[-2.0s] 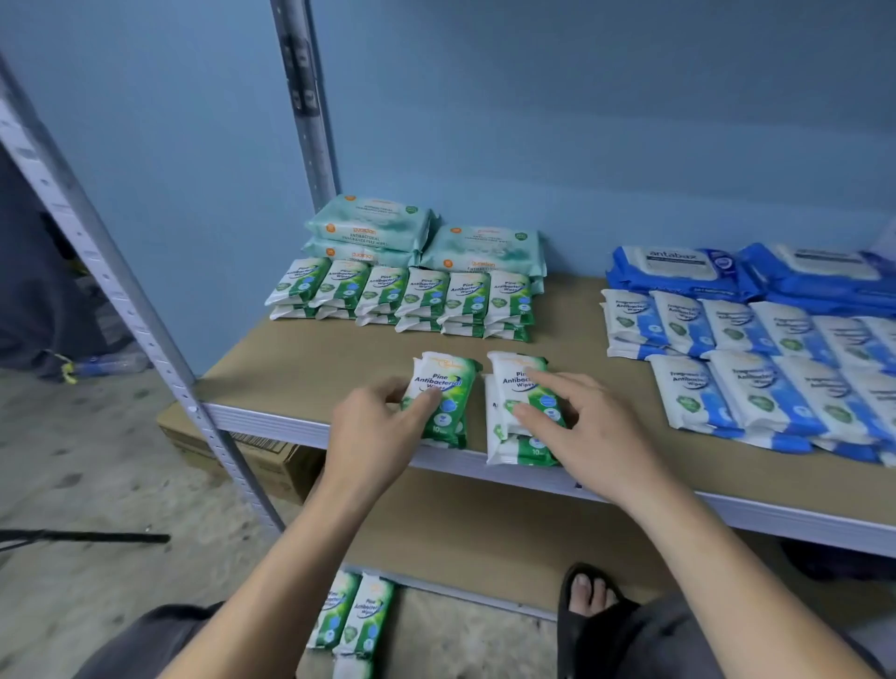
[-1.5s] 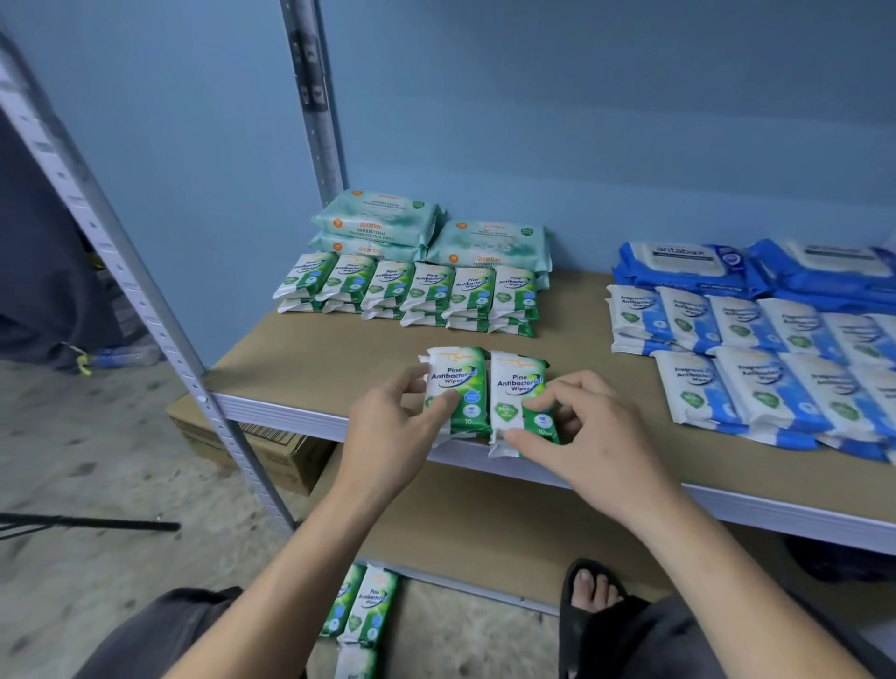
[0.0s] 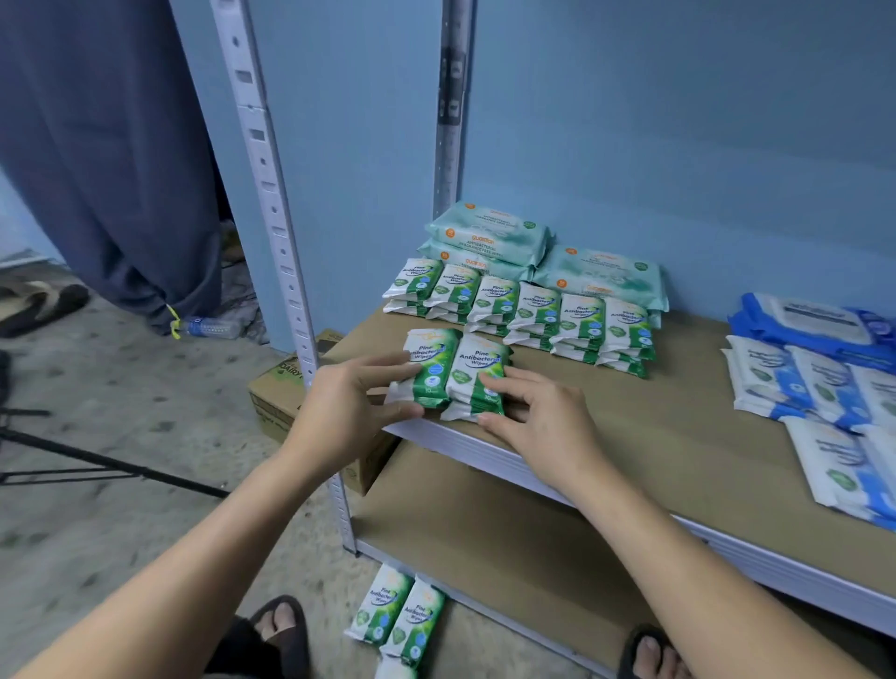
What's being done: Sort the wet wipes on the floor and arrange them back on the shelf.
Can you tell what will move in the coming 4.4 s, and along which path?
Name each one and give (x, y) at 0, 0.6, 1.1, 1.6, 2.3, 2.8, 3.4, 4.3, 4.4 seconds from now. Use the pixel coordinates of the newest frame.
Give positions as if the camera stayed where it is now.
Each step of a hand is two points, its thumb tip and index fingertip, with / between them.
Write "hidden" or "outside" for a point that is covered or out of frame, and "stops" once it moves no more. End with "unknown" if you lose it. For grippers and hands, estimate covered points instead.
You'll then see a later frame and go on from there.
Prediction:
green and white wipe pack stack: (426, 365) (401, 324) (398, 321) (388, 323) stops
green and white wipe pack stack: (476, 375) (442, 336) (440, 334) stops
green and white wipe pack stack: (381, 605) (381, 605) (381, 605) (381, 605) (381, 605) (388, 598) (387, 600) (348, 566) (361, 543)
green and white wipe pack stack: (414, 622) (414, 622) (414, 622) (414, 622) (414, 622) (415, 614) (418, 616) (428, 584) (447, 571)
left hand: (425, 408)/(420, 363) (389, 355)/(387, 333) (382, 365)/(387, 329) (371, 546)/(362, 517) (378, 618)/(363, 589) (383, 620)/(370, 601) (389, 608)/(373, 596) (347, 578)/(341, 561) (360, 555)/(355, 531)
right hand: (478, 423)/(479, 376) (432, 370)/(443, 338) (437, 376)/(450, 333) (420, 533)/(421, 498) (417, 657)/(435, 626) (402, 641)/(433, 608) (406, 629)/(441, 602) (427, 595)/(424, 557) (447, 578)/(445, 545)

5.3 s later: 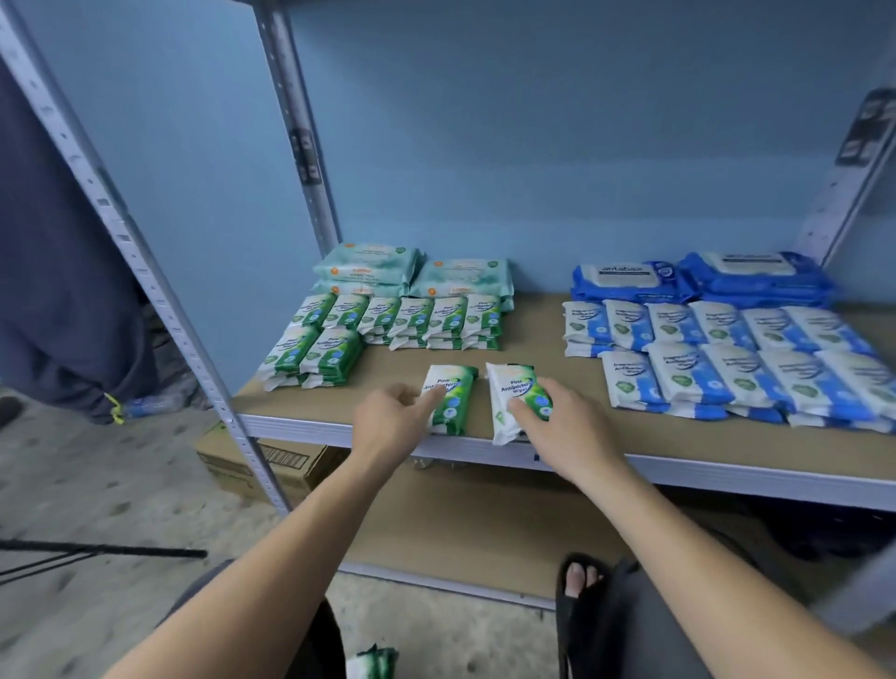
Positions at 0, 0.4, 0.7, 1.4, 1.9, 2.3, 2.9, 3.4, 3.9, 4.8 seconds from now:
green and white wipe pack stack: (447, 398) (448, 398) (455, 392) (406, 380) (363, 362) stops
green and white wipe pack stack: (515, 400) (516, 400) (505, 395) (451, 382) (399, 363) stops
green and white wipe pack stack: (371, 665) (371, 665) (371, 665) (371, 665) (371, 665) (371, 665) (371, 665) (371, 665) outside (384, 671)
left hand: (440, 385)/(423, 402) (451, 431)/(430, 389) (455, 425)/(440, 391) (407, 418)/(400, 387) (356, 401)/(350, 367) (359, 377)/(351, 357) (338, 436)/(324, 402) (357, 600)/(341, 588) outside (390, 665)/(375, 670)
right hand: (516, 398)/(531, 389) (509, 422)/(524, 387) (492, 415)/(509, 382) (449, 415)/(454, 383) (398, 390)/(404, 361) (396, 377)/(400, 354) (411, 446)/(404, 392) (415, 443)/(408, 398) stops

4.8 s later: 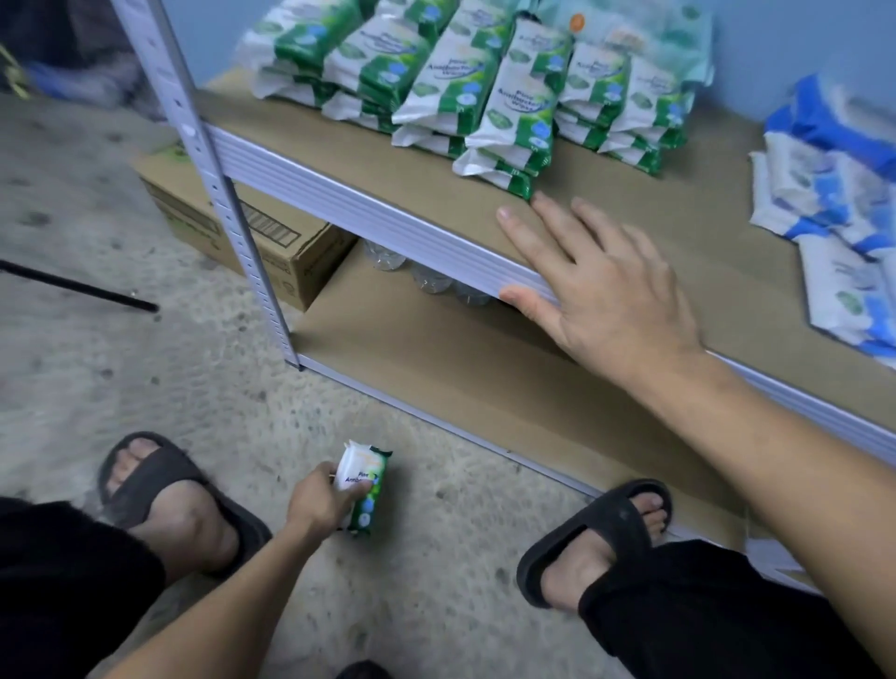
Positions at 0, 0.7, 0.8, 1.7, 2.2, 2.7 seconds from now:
green and white wipe pack stack: (360, 486) (585, 302) (704, 251) (746, 223) (675, 153) (666, 136)
left hand: (368, 483)/(349, 482) (544, 272)/(528, 286) (649, 223)/(600, 254) (616, 290)/(669, 245) (571, 212)/(596, 176) (547, 222)/(598, 172)
right hand: (513, 281)/(518, 206) (667, 344)/(675, 260) (688, 351)/(691, 269) (688, 348)/(703, 262) (690, 345)/(708, 257) (691, 349)/(705, 267)

